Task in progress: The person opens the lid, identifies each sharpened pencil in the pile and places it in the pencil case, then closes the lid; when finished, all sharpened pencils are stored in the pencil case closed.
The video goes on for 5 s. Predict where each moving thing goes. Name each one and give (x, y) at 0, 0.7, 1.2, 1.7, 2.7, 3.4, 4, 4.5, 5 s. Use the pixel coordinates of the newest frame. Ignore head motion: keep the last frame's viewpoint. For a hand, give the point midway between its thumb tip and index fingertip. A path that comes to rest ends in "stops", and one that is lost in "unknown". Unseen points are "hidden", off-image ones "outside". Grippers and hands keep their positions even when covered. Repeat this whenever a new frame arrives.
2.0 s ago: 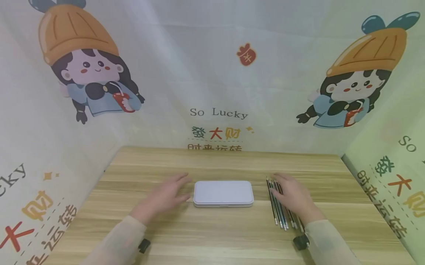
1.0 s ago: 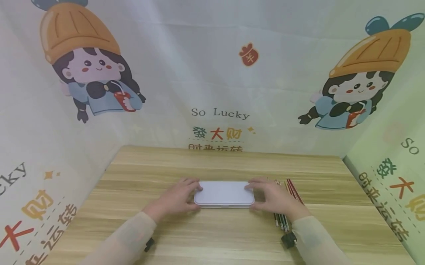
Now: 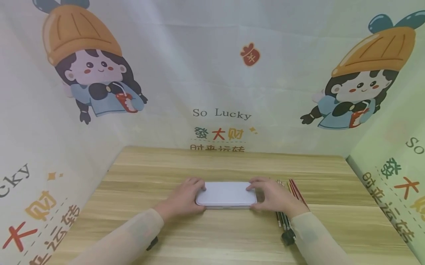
right hand: (241, 193) (242, 193) (242, 193) (241, 193) (241, 193) (242, 190) (241, 188) (241, 184) (242, 180)

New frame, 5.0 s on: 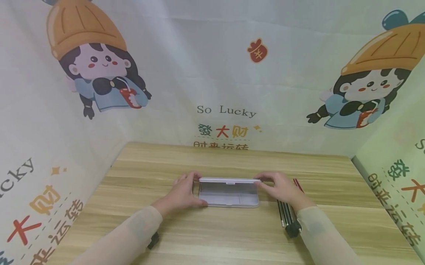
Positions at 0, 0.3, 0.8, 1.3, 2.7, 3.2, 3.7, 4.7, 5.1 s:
white pencil case with hinged lid: (229, 191) (229, 189) (229, 186) (230, 183) stops
right hand: (246, 178) (247, 174) (250, 167) (248, 165) (247, 167) (259, 173) (276, 181) (283, 191) (281, 193)

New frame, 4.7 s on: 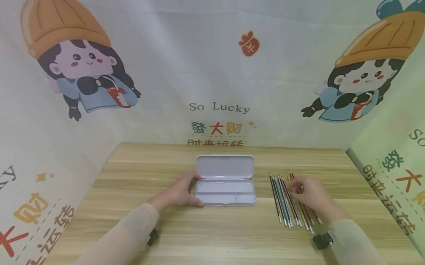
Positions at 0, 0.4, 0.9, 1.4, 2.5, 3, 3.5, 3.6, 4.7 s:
black pencil: (290, 201) (291, 201) (293, 202) (293, 200) (275, 197) (265, 196) (251, 191) (247, 190) (227, 188)
right hand: (279, 187) (277, 189) (275, 189) (276, 188) (260, 190) (252, 191) (240, 186) (236, 185) (216, 185)

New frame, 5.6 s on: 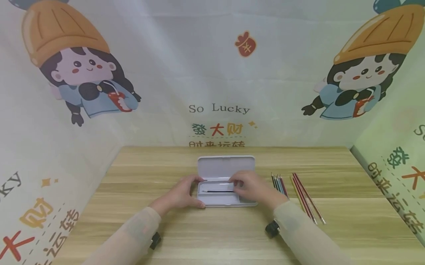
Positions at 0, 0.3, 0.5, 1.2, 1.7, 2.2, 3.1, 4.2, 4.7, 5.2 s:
pink-red pencil: hidden hidden hidden hidden hidden hidden (294, 202) (292, 196) (287, 196) (276, 196)
right hand: (226, 182) (235, 181) (241, 181) (255, 184) (262, 186) (271, 186) (276, 188) (277, 186) (271, 186) (262, 187)

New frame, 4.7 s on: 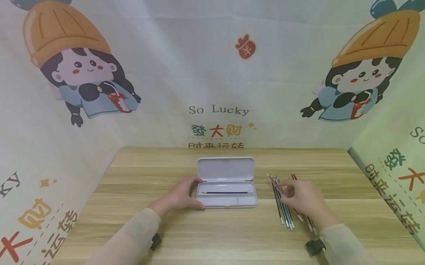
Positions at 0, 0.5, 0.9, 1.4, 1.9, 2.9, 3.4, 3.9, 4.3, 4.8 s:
pink-red pencil: (286, 197) (275, 197) (267, 197) (257, 193) (247, 191) (227, 190) stops
right hand: (270, 187) (261, 188) (254, 189) (246, 189) (237, 187) (218, 185) (220, 186) (224, 184) (231, 184) (243, 185)

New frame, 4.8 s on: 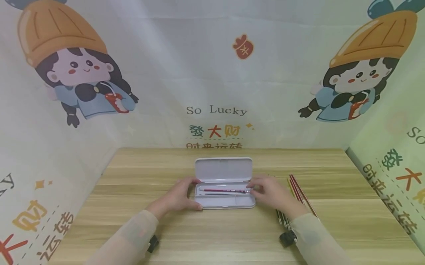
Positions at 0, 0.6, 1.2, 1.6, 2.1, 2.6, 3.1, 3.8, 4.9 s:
right hand: (241, 186) (254, 188) (266, 189) (270, 188) (270, 188) (271, 189) (271, 188) (272, 187) (268, 186)

